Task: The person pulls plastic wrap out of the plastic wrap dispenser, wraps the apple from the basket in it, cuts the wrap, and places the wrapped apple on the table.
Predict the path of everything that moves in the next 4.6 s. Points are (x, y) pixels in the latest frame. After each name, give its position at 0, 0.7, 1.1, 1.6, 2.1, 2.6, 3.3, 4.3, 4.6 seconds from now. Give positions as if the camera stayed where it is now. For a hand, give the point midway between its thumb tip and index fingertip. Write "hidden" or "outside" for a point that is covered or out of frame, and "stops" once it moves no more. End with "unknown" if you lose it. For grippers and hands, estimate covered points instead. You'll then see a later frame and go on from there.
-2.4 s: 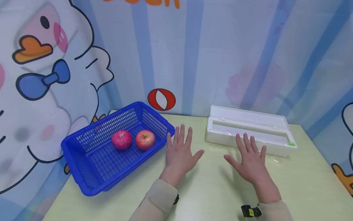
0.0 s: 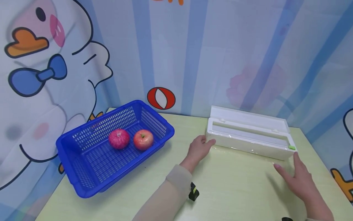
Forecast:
clear plastic wrap sheet: (248, 145) (248, 148) (248, 147) (248, 146) (248, 147) (249, 146) (251, 144) (254, 133) (254, 131)
left hand: (207, 135) (209, 137) (211, 138) (213, 139) (212, 138) (214, 136) (215, 133) (217, 119) (218, 115)
right hand: (279, 153) (279, 154) (276, 153) (273, 151) (273, 151) (271, 151) (278, 148) (284, 130) (286, 125)

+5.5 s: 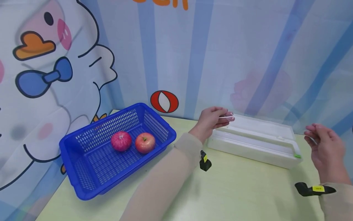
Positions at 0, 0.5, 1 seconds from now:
clear plastic wrap sheet: (261, 132) (264, 127) (267, 125)
left hand: (224, 111) (226, 103) (228, 96)
right hand: (303, 123) (311, 116) (318, 110)

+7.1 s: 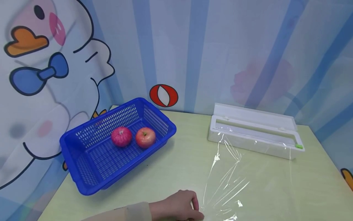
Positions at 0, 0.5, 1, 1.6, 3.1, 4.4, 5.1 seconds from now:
pink-red striped apple: (121, 137) (121, 137) (121, 137) (121, 137) (121, 137) (123, 137) (124, 130)
left hand: (197, 206) (200, 195) (207, 183) (206, 162) (132, 125) (126, 133) (128, 127)

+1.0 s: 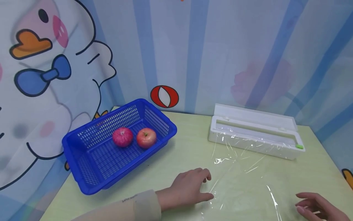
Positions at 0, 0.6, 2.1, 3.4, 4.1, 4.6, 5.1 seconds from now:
pink-red striped apple: (122, 138) (122, 138) (122, 138) (124, 137) (125, 130) (145, 118) (184, 127)
left hand: (208, 183) (206, 162) (133, 126) (127, 133) (129, 127) (149, 119) (184, 127)
right hand: (284, 190) (257, 174) (236, 172) (232, 177) (231, 176) (231, 173) (234, 170)

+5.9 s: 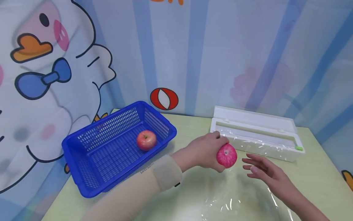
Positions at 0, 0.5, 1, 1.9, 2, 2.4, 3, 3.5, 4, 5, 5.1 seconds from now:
pink-red striped apple: (226, 156) (231, 160) (234, 163) (235, 166) (235, 166) (238, 168) (245, 166) (252, 174) (253, 181) stops
left hand: (221, 154) (226, 158) (228, 161) (233, 160) (232, 160) (233, 162) (238, 161) (244, 169) (246, 176) (236, 178) (234, 180)
right hand: (242, 157) (238, 158) (234, 158) (235, 158) (235, 158) (239, 161) (247, 161) (252, 168) (252, 174) (259, 179) (260, 181)

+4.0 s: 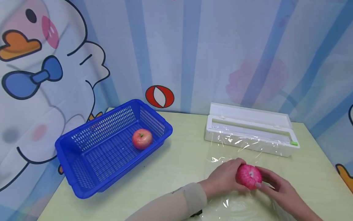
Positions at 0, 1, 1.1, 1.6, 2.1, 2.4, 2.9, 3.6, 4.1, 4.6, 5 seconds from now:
clear plastic wrap sheet: (247, 184) (247, 184) (247, 184) (247, 184) (247, 184) (247, 181) (248, 181) (250, 177) (249, 175) (250, 173) (250, 169)
left hand: (242, 172) (232, 174) (231, 176) (210, 207) (201, 216) (201, 216) (204, 210) (211, 197) (209, 193) (208, 187) (208, 173)
right hand: (248, 170) (255, 175) (256, 177) (263, 207) unknown

